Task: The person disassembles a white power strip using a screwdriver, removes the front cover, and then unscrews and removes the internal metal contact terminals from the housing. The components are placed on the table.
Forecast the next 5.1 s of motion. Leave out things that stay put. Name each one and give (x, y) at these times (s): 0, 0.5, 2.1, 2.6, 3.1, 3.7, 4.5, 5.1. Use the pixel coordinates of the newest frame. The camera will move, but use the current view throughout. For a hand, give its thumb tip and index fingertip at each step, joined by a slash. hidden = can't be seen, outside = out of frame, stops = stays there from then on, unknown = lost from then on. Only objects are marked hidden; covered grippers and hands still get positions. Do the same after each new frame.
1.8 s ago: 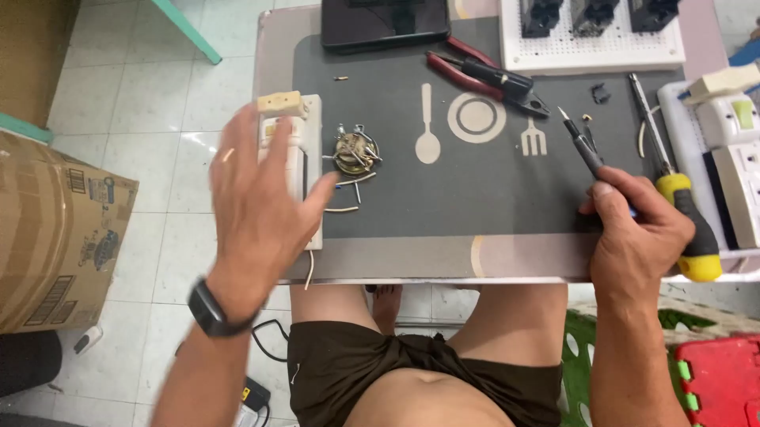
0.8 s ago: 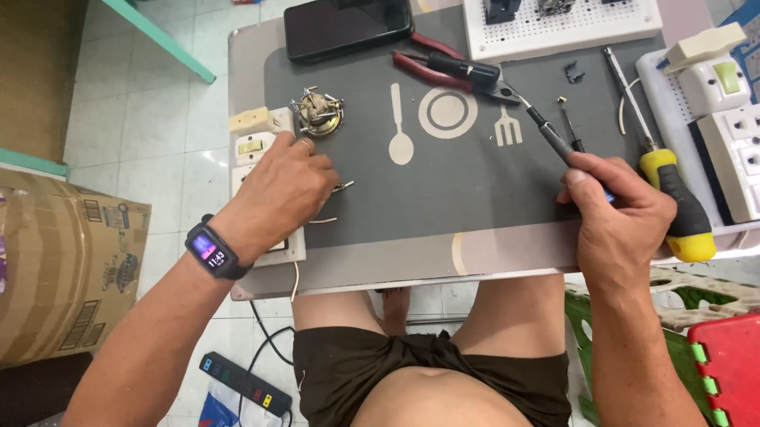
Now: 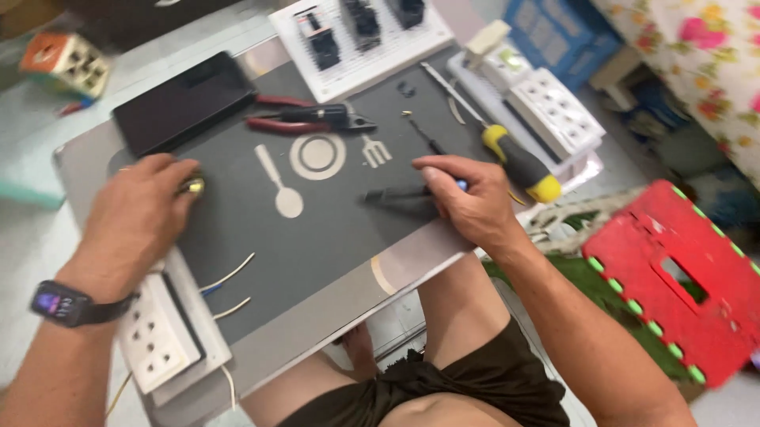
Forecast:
slim black screwdriver with blue cap: (410, 192) (411, 204) (429, 360) (441, 370) (478, 339) (322, 249) (324, 235) (325, 227)
round magnet covered with screws: (190, 186) (161, 189) stops
white power strip with green switch: (531, 101) (531, 101) (459, 6) (338, 259) (341, 240) (335, 230) stops
white three-socket front cover: (555, 111) (555, 111) hidden (357, 296) (360, 267) (359, 257) stops
left hand: (192, 192)/(199, 170) (198, 226)/(190, 195) (553, 19)/outside (401, 346)/(378, 269) (392, 320)/(324, 245) (378, 318)/(306, 240) stops
right hand: (428, 170)/(415, 168) (431, 186)/(431, 164) (389, 330)/(418, 353) (402, 329)/(407, 358) (476, 346)/(458, 339) (317, 199)/(308, 228) (233, 206)/(235, 221) (280, 195)/(292, 183)

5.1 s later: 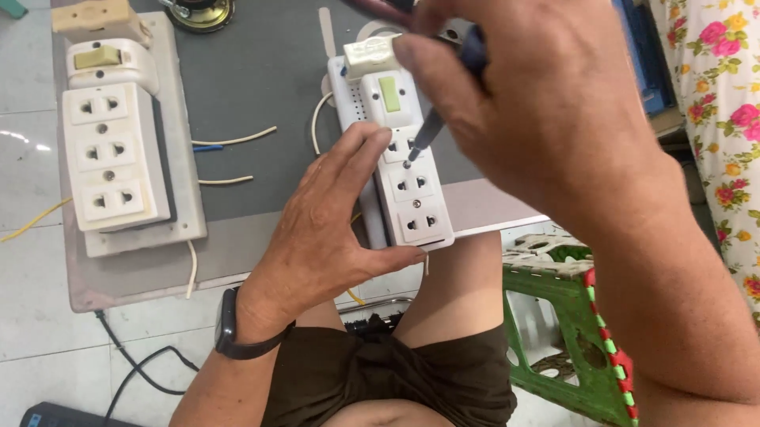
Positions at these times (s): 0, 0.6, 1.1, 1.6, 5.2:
slim black screwdriver with blue cap: (442, 110) (434, 125) (443, 122) hidden (425, 123)
left hand: (424, 255)/(385, 132) (423, 255)/(384, 132) (421, 249)/(388, 133) (415, 251)/(388, 140) (402, 251)/(372, 134)
right hand: (408, 39)/(439, 26) (464, 83)/(384, 21) (435, 68)/(412, 43) (429, 74)/outside (445, 69)/(488, 81)

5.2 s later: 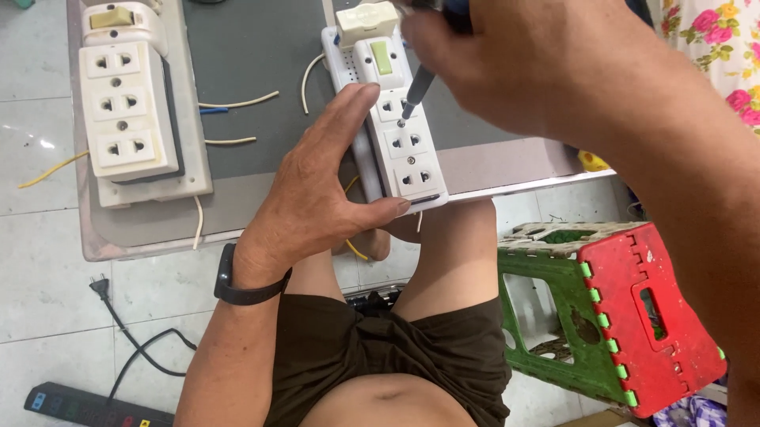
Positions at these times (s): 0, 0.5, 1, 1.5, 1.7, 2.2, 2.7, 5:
slim black screwdriver with blue cap: (425, 74) (425, 75) (439, 78) (467, 120) (470, 117) (454, 125) (465, 121) (469, 142)
white power strip with green switch: (387, 109) (392, 112) (408, 110) (404, 110) (406, 109) (409, 109) (404, 111) (428, 125)
white three-socket front cover: (406, 144) (410, 144) (417, 144) (414, 143) (416, 143) (417, 145) (414, 145) (431, 159)
left hand: (403, 205)/(375, 88) (404, 205)/(380, 90) (421, 215)/(385, 92) stops
right hand: (443, 20)/(482, 29) (441, 42)/(476, 40) (452, 37)/(477, 33) (462, 79)/(454, 49) (467, 67)/(468, 53) (468, 108)/(432, 64) (453, 97)/(442, 60) (469, 117)/(442, 65)

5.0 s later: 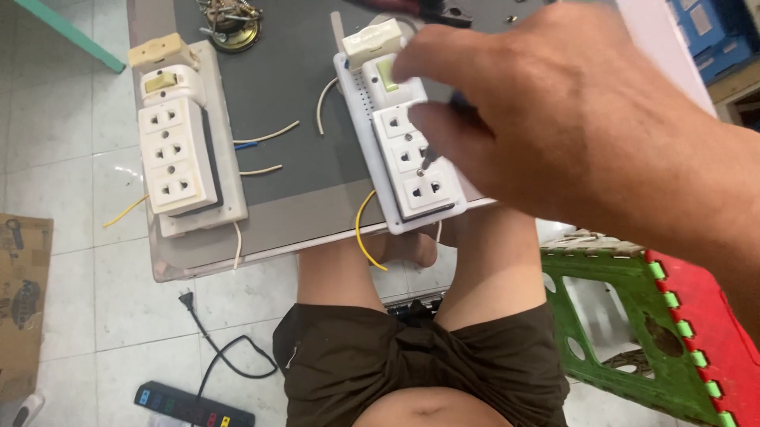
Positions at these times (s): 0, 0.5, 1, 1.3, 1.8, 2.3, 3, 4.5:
slim black screwdriver with blue cap: (439, 140) (436, 125) (429, 131) (423, 135) (425, 131) (423, 136) (420, 142) (548, 121)
white power strip with green switch: (397, 128) (397, 128) (389, 118) (389, 120) (382, 117) (383, 127) (390, 132) (522, 117)
white three-socket front cover: (416, 158) (416, 158) (409, 159) (408, 157) (406, 160) (404, 163) (408, 166) (437, 52)
right hand: (434, 115)/(400, 68) (410, 118)/(411, 77) (434, 116)/(380, 74) (442, 118)/(368, 71) (401, 107)/(388, 62) (430, 132)/(354, 106) (438, 127)/(352, 78) (551, 127)/(546, 123)

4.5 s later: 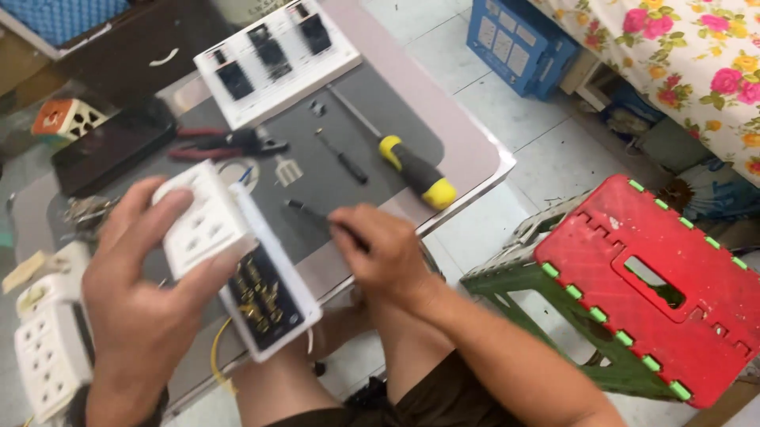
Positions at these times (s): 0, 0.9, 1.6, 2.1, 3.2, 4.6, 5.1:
slim black screwdriver with blue cap: (332, 223) (342, 218) (325, 201) (331, 201) (350, 190) (138, 253) (154, 261)
white power strip with green switch: (255, 275) (255, 275) (227, 255) (226, 233) (214, 225) (196, 230) (180, 231)
white three-socket front cover: (202, 222) (398, 86) stops
right hand: (338, 226)/(333, 225) (367, 234)/(360, 217) (348, 208)/(343, 187) (354, 202)/(357, 179) (372, 185)/(377, 153) (143, 194)/(143, 186) (116, 255)/(75, 259)

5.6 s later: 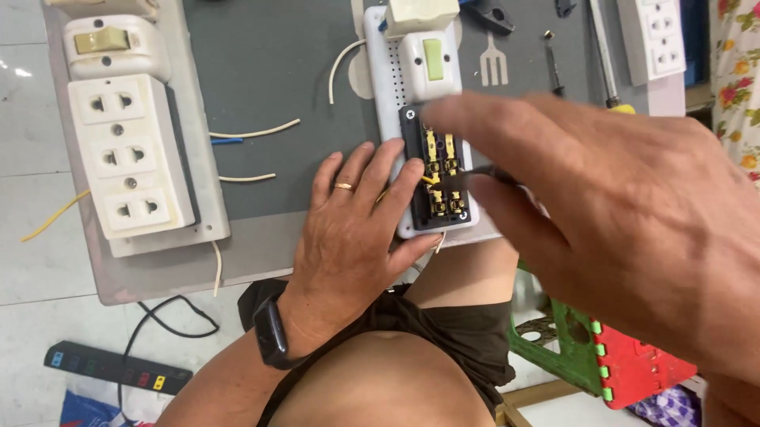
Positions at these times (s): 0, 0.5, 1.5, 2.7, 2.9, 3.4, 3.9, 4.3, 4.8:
slim black screwdriver with blue cap: (477, 177) (484, 182) (527, 170) hidden hidden hidden (492, 186) hidden hidden
left hand: (436, 234)/(415, 164) (437, 232)/(416, 166) (438, 228)/(421, 162) (437, 231)/(414, 165) (436, 231)/(414, 165) (434, 221)/(404, 161) (427, 190)/(436, 177) (400, 190)/(423, 195) (408, 189)/(404, 199)
right hand: (482, 173)/(442, 113) (499, 148)/(460, 120) (525, 146)/(517, 109) (486, 175)/(435, 129) (494, 166)/(441, 149) (474, 141)/(461, 115) (473, 180)/(476, 147) (513, 177)/(480, 113) (576, 214)/(582, 160)

